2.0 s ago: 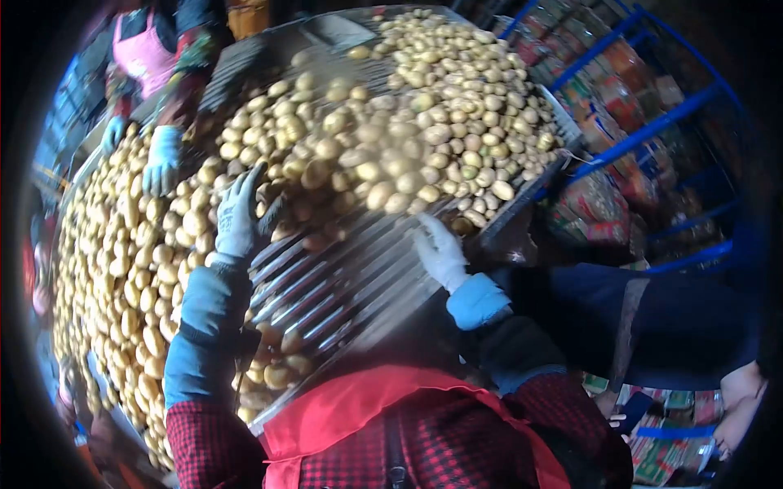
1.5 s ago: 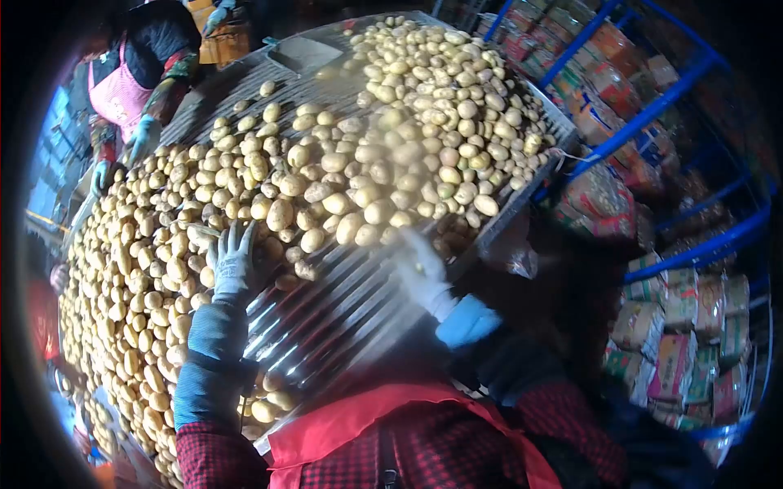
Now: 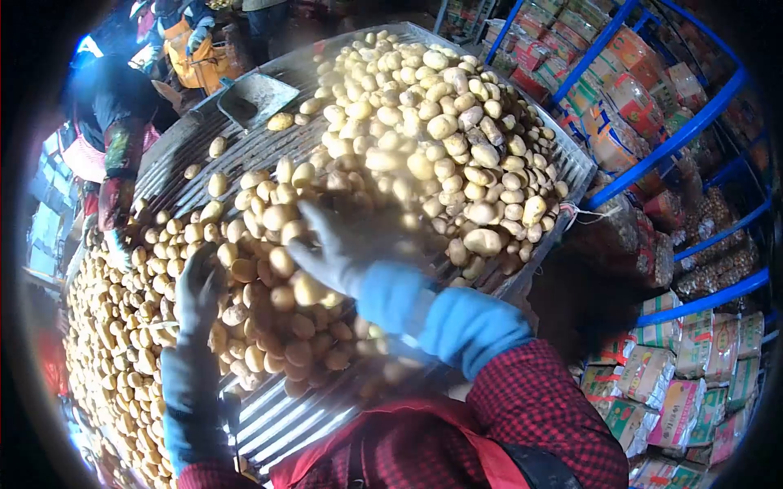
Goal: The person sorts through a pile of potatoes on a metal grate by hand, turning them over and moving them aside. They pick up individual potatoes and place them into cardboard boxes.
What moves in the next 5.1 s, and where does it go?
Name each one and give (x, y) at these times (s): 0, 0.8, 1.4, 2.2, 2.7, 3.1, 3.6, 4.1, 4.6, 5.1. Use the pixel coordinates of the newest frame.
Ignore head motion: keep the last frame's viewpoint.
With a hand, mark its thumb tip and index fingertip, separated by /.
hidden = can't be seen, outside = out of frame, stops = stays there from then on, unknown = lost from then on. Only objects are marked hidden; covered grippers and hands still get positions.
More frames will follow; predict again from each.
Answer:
greenish-yellow potato: hidden hidden hidden (220, 482) outside outside hidden hidden hidden hidden
pile of yellow potatoes: (294, 251) (354, 216) (286, 273) (174, 340) (174, 340) (174, 340) (174, 340) (174, 340) (303, 256) (265, 261)
left hand: (218, 265)/(214, 245) (217, 391)/(200, 379) (193, 387)/(204, 370) outside/(194, 470) outside outside outside (292, 453)/(267, 442) (403, 343)/(408, 306) (252, 325)/(237, 289)
right hand: (294, 250)/(308, 204) (425, 106)/(440, 88) (301, 311)/(285, 277) (311, 296)/(288, 274) (315, 262)/(290, 241) (336, 242)/(325, 226) (311, 317)/(308, 273) (423, 350)/(414, 321) (434, 330)/(416, 281) (302, 350)/(276, 291)

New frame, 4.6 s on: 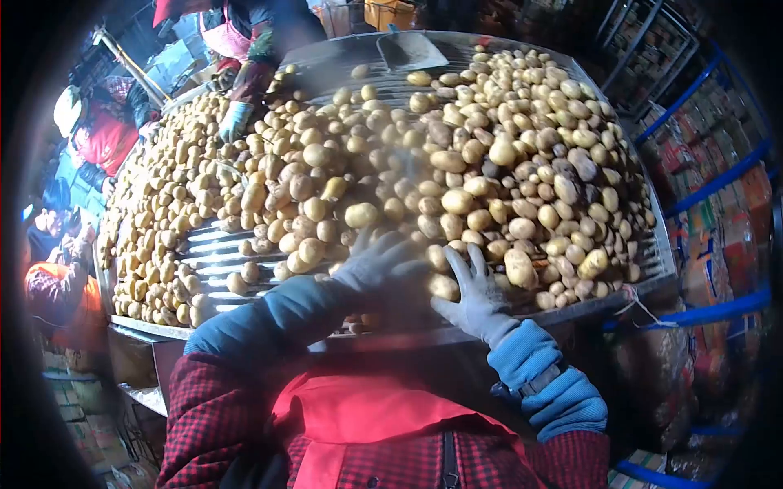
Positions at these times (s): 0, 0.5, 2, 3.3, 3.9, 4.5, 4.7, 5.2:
handful of brown potatoes: hidden hidden (477, 160) (487, 264) (534, 277) (593, 268) (611, 265) (600, 206)
pile of yellow potatoes: (379, 189) (347, 178) (360, 197) (393, 171) (486, 145) stops
left hand: (403, 294)/(428, 262) (299, 200)/(307, 166) (248, 173)/(245, 152) (361, 207)/(360, 189) (531, 234)/(551, 195) (584, 208)/(605, 171) (596, 193)/(600, 172) (573, 190)/(596, 156)
right hand: (437, 304)/(449, 248) (320, 239)/(334, 183) (464, 170)/(487, 159) (521, 246)/(480, 240) (546, 262)/(525, 238) (602, 282)/(579, 260) (631, 254)/(614, 232) (603, 185)/(596, 184)

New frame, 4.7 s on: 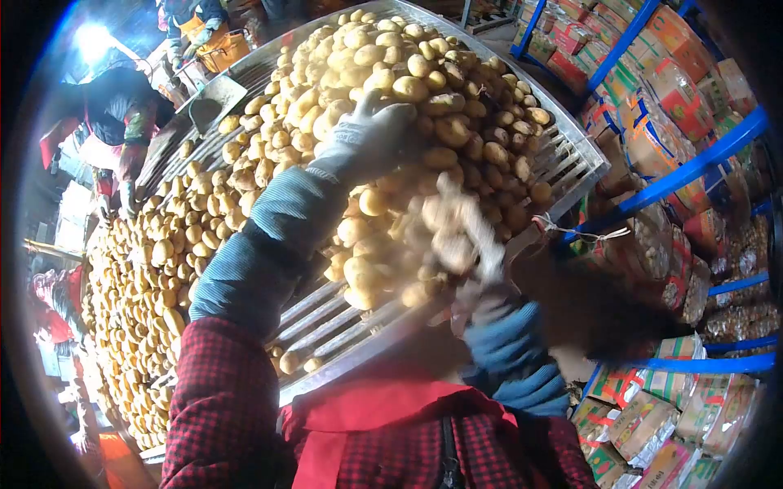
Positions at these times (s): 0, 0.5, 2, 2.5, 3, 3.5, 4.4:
handful of brown potatoes: (449, 235) (424, 155) (186, 328) outside hidden hidden hidden
dark moldy potato: hidden hidden (160, 333) outside hidden hidden hidden
pile of yellow potatoes: (269, 165) (269, 165) (269, 165) (269, 165) (269, 165) (269, 165) (269, 217)
left hand: (412, 143)/(410, 113) (382, 157)/(390, 100) (181, 348)/(141, 320) outside outside (189, 477)/(177, 477) (207, 400)/(190, 382)
right hand: (469, 209)/(443, 185) (412, 129)/(408, 132) (152, 308)/(161, 297) outside outside (176, 461)/(177, 449) (342, 137)/(353, 104)

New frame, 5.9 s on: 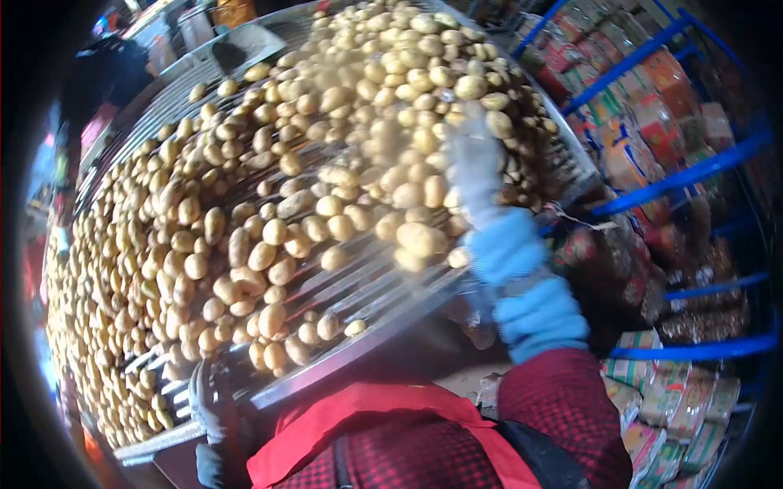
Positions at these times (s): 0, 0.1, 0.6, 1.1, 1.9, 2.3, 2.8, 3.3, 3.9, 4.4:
yellow potato with a dark blemish: (410, 259) (410, 259) (441, 269) (413, 280) (364, 300) stops
pile of yellow potatoes: (318, 183) (299, 198) (317, 200) (283, 190) (321, 197) (328, 183) (259, 207) (320, 196) (286, 208) (284, 230)
right hand: (451, 122)/(462, 100) (527, 147)/(535, 135) (452, 176)/(463, 161) (217, 222)/(224, 193) (534, 132)/(535, 137) (492, 121)/(502, 116) (247, 190)/(265, 157) (545, 162)/(553, 159) (526, 157)/(538, 160) (519, 161)/(504, 166)

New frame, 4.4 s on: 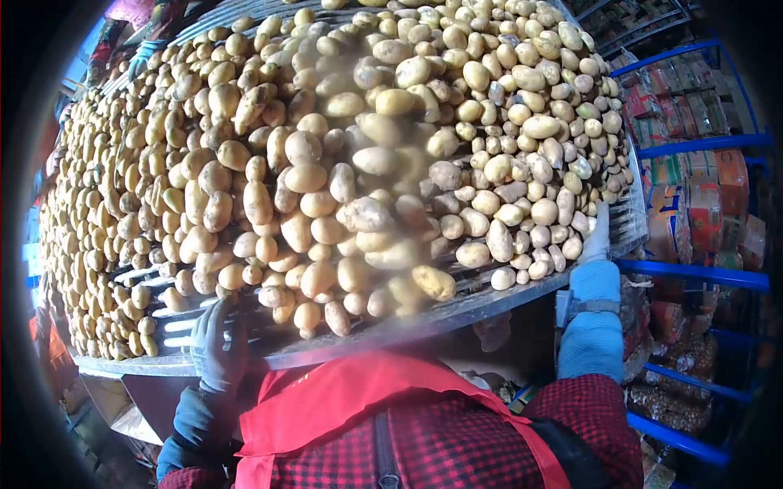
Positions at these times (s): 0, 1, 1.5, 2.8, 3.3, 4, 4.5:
pile of yellow potatoes: (343, 171) (253, 161) (190, 187) (76, 254) (68, 230) (79, 201) (100, 182)
left hand: (237, 326)/(228, 298) (247, 339)/(217, 297) (237, 330)/(213, 302) (109, 337)/(82, 300) (84, 278)/(66, 258) (72, 227)/(61, 208) (69, 197)/(59, 186)
right hand: (601, 202)/(583, 198) (377, 86)/(360, 95) (176, 99)/(202, 74) (105, 278)/(81, 261) (72, 229)/(59, 203) (67, 140)/(75, 116) (104, 119)/(120, 99)

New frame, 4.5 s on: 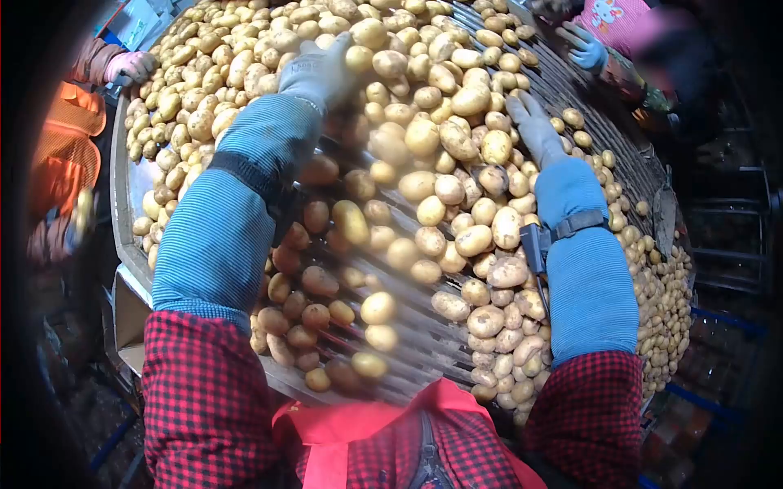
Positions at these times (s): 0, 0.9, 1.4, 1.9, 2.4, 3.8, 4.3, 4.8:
pile of yellow potatoes: (428, 141) (371, 254) (505, 314) (528, 303) (566, 278) (535, 335) (474, 275) (526, 333)
left hand: (352, 75)/(343, 33) (338, 367)/(358, 350) (425, 375)/(446, 348) (341, 258)/(337, 226) (529, 188)/(510, 164) (291, 448)/(279, 441) (315, 459)/(305, 454) (424, 434)/(449, 424)
right hand: (510, 98)/(518, 92) (352, 227)/(387, 175) (400, 372)/(409, 325) (490, 387)/(508, 362) (557, 393)/(579, 381) (535, 342)/(574, 329) (517, 226)/(552, 195) (584, 344)/(602, 318)

